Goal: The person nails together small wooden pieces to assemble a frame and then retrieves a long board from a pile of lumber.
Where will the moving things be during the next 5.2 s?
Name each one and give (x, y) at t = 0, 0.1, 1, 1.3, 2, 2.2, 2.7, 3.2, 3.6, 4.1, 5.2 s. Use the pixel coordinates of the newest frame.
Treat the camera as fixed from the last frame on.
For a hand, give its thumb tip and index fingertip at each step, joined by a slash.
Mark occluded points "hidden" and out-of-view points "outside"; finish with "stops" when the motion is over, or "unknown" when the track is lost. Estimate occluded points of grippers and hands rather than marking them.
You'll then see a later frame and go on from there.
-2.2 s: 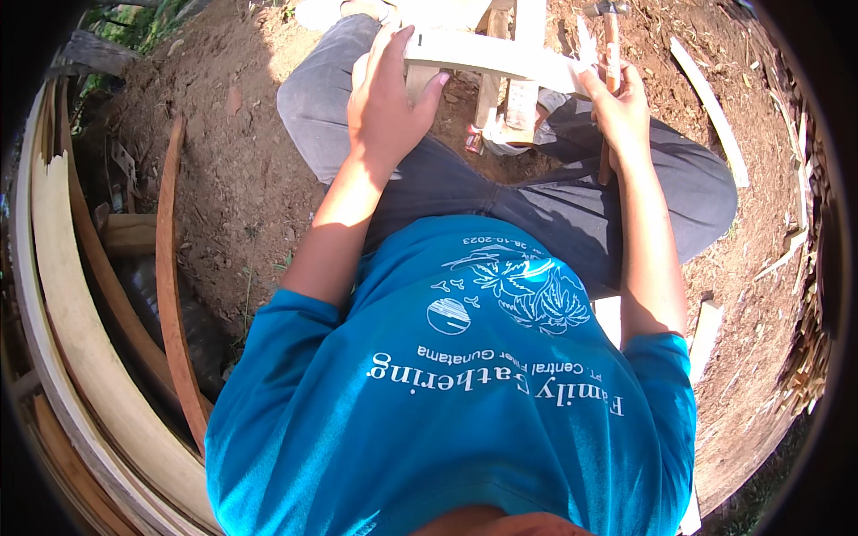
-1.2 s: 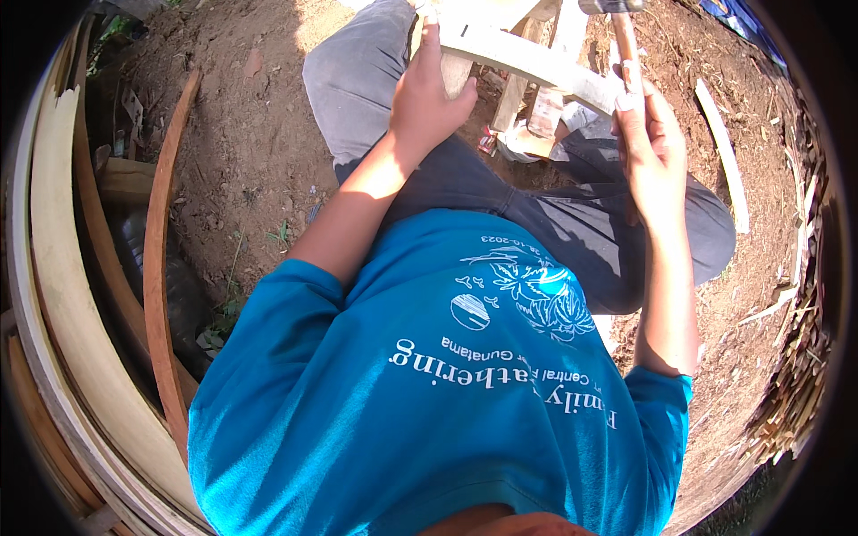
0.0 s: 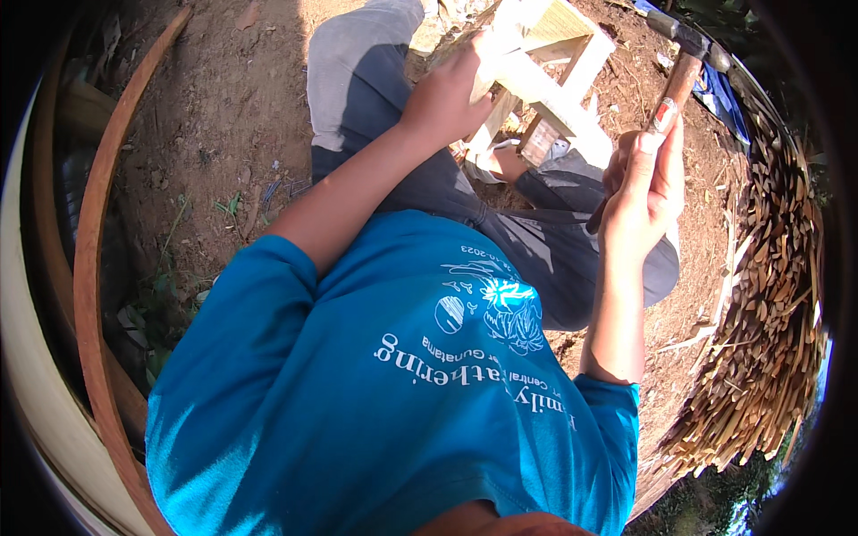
hammer with wooden handle: (677, 91) (626, 88) (611, 81) (613, 81) (580, 81) (596, 83) (700, 107) (575, 87) (708, 134) (625, 90) (562, 92)
right hand: (615, 130)/(626, 97) (596, 131)/(607, 96) (609, 130)/(623, 97) (618, 131)/(638, 101) (590, 129)/(603, 96) (612, 136)/(629, 106) (626, 133)/(639, 102) (588, 139)/(599, 110) (618, 139)/(653, 113) (595, 138)/(611, 107) (586, 135)/(597, 106)

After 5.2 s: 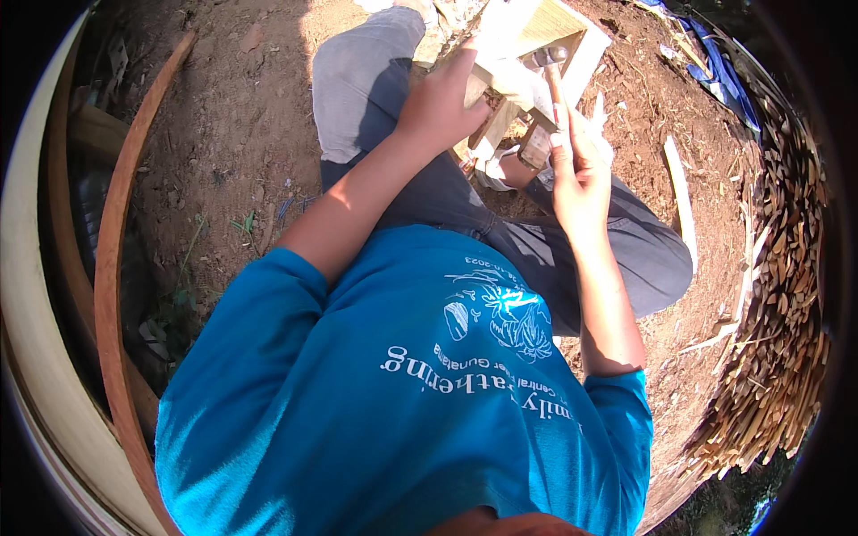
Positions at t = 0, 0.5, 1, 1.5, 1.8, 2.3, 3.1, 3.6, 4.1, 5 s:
hammer with wooden handle: (555, 91) (635, 99) (694, 123) (606, 88) (594, 88) (571, 98) (621, 134) (599, 126) (723, 280) (681, 345)
short wooden block: (536, 95) (542, 99) (540, 101) (537, 97) (537, 95) (541, 100) (555, 126) (572, 135) (750, 264) (591, 342)
small wooden stool: (536, 40) (538, 49) (534, 48) (532, 45) (531, 45) (538, 47) (566, 55) (566, 55) (566, 55) (536, 57)
left hand: (486, 95)/(473, 49) (487, 100)/(473, 50) (485, 101)/(471, 52) (486, 99)/(472, 54) (484, 102)/(471, 56) (487, 103)/(476, 54) (504, 81)/(513, 75) (570, 116)/(585, 113) (572, 50)/outside (512, 67)/(511, 61)
right hand: (583, 133)/(593, 102) (567, 133)/(577, 100) (601, 144)/(622, 114) (600, 138)/(625, 106) (587, 146)/(601, 115) (569, 152)/(577, 126) (606, 154)/(602, 146) (553, 159)/(589, 142) (717, 256)/(724, 258) (678, 334)/(666, 339)

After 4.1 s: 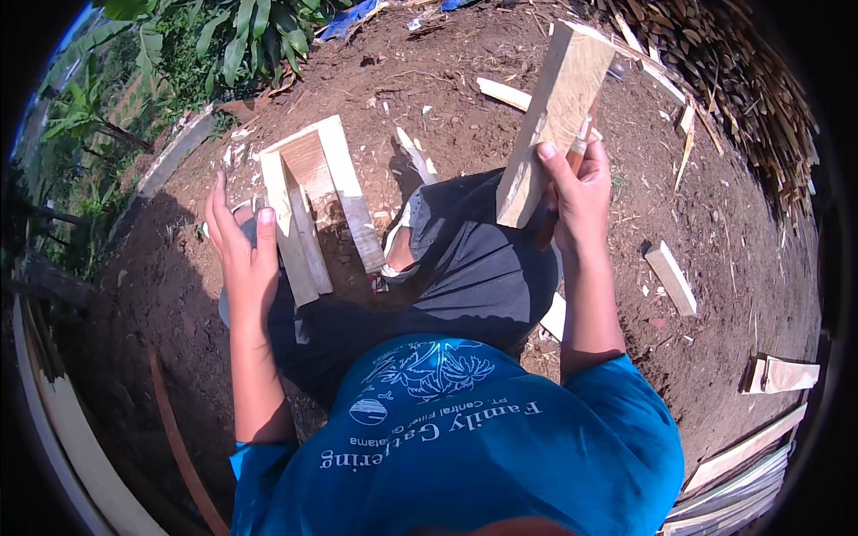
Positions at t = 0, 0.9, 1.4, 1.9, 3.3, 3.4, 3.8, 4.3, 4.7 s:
hammer with wooden handle: (576, 153) (659, 205) (540, 91) hidden (349, 85) (345, 77) (387, 165) (380, 179) (412, 161)
short wooden block: (555, 121) (601, 287) stops
small wooden stool: (315, 194) (322, 197) (288, 147) (333, 92) (272, 103) (273, 103) (305, 127) (308, 135) (308, 142)
left hand: (280, 211)/(234, 180) (313, 215)/(311, 209) (235, 100)/(238, 101) (292, 91)/(292, 95) (257, 168)/(274, 187) (267, 154)/(286, 170) (292, 170)/(291, 188) (293, 184)/(281, 199) (281, 179)/(261, 198)
right hand: (540, 153)/(561, 134) (645, 205)/(644, 218) (522, 32)/(521, 39) outside (318, 115)/(335, 111) (318, 106)/(333, 102) (365, 185)/(383, 184) (350, 197)/(372, 198) (384, 165)/(398, 180)

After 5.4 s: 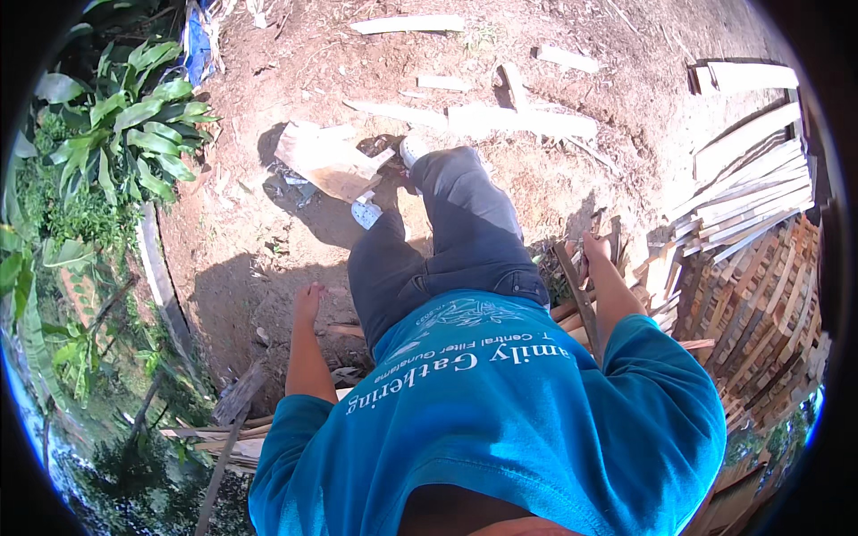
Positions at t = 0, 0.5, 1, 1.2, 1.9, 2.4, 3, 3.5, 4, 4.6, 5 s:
hammer with wooden handle: (590, 239) (576, 263) (621, 228) (647, 206) (712, 149) (741, 119) (755, 62) hidden hidden hidden hidden
left hand: (315, 284)/(320, 288) (326, 164)/(316, 184) (509, 112)/(489, 126) (456, 62)/(439, 71) unknown
right hand: (585, 233)/(589, 241) (570, 265)/(564, 272) (618, 226)/(611, 230) (647, 203)/(642, 209) (687, 136)/(679, 140) (741, 115)/(734, 112) (753, 60)/(753, 64) (747, 40)/(746, 42) unknown

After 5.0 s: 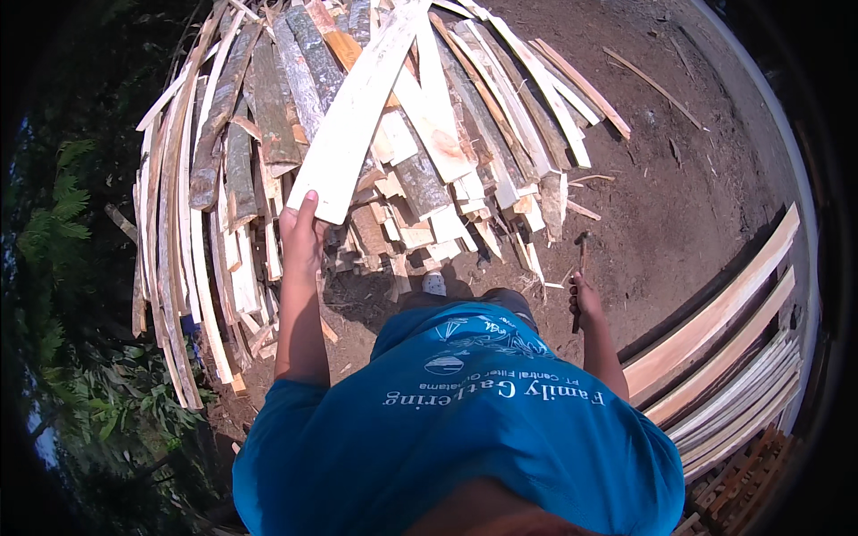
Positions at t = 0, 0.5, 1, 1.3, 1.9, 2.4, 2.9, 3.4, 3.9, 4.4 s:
hammer with wooden handle: (581, 268) (604, 234) (632, 289) (594, 281) (545, 237) (579, 205) (530, 232) (518, 298) (455, 393) (438, 453)
long pale wooden board: (362, 100) (509, 209) (531, 248) (503, 260) (491, 254) (507, 229) (435, 270) (420, 335) (442, 402) (455, 448)
left hand: (312, 191)/(321, 179) (343, 261)/(355, 246) (386, 222)/(405, 217) (400, 221)/(414, 220) (383, 247)/(406, 250) (404, 280)/(430, 271) (500, 281)/(481, 268) (438, 345)/(431, 331) (361, 444)/(367, 408) (377, 480)/(377, 465)
right hand: (577, 273)/(571, 284) (599, 220)/(586, 228) (617, 265)/(621, 282) (569, 274)/(575, 289) (537, 265)/(545, 258) (563, 241)/(576, 235) (524, 276)/(537, 264) (520, 353)/(529, 316) (483, 430)/(485, 399) (480, 474)/(475, 448)

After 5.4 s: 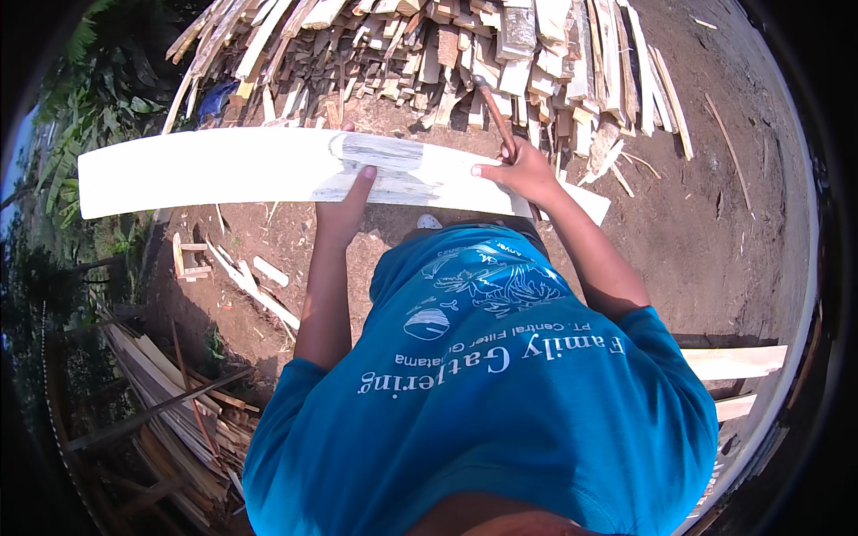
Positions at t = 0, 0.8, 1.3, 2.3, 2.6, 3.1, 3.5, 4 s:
hammer with wooden handle: (500, 126) (515, 119) (488, 124) (408, 139) (322, 141) (225, 154) (215, 166) (183, 171)
long pale wooden board: (369, 169) (369, 180) (352, 212) (246, 404) (222, 414) (172, 358) (139, 322) (140, 282)
left hand: (373, 167)/(345, 131) (199, 236)/(168, 249) (198, 246)/(169, 274) (242, 439)/(240, 461) (211, 423)/(202, 437) (173, 391)/(176, 409) (140, 356)/(145, 369) (152, 341)/(157, 347)
right hand: (474, 175)/(506, 162) (494, 163)/(522, 149) (481, 167)/(501, 148) (411, 153)/(421, 154) (365, 150)/(378, 152) (214, 157)/(223, 160) (205, 170)/(212, 168) (168, 170)/(186, 172)

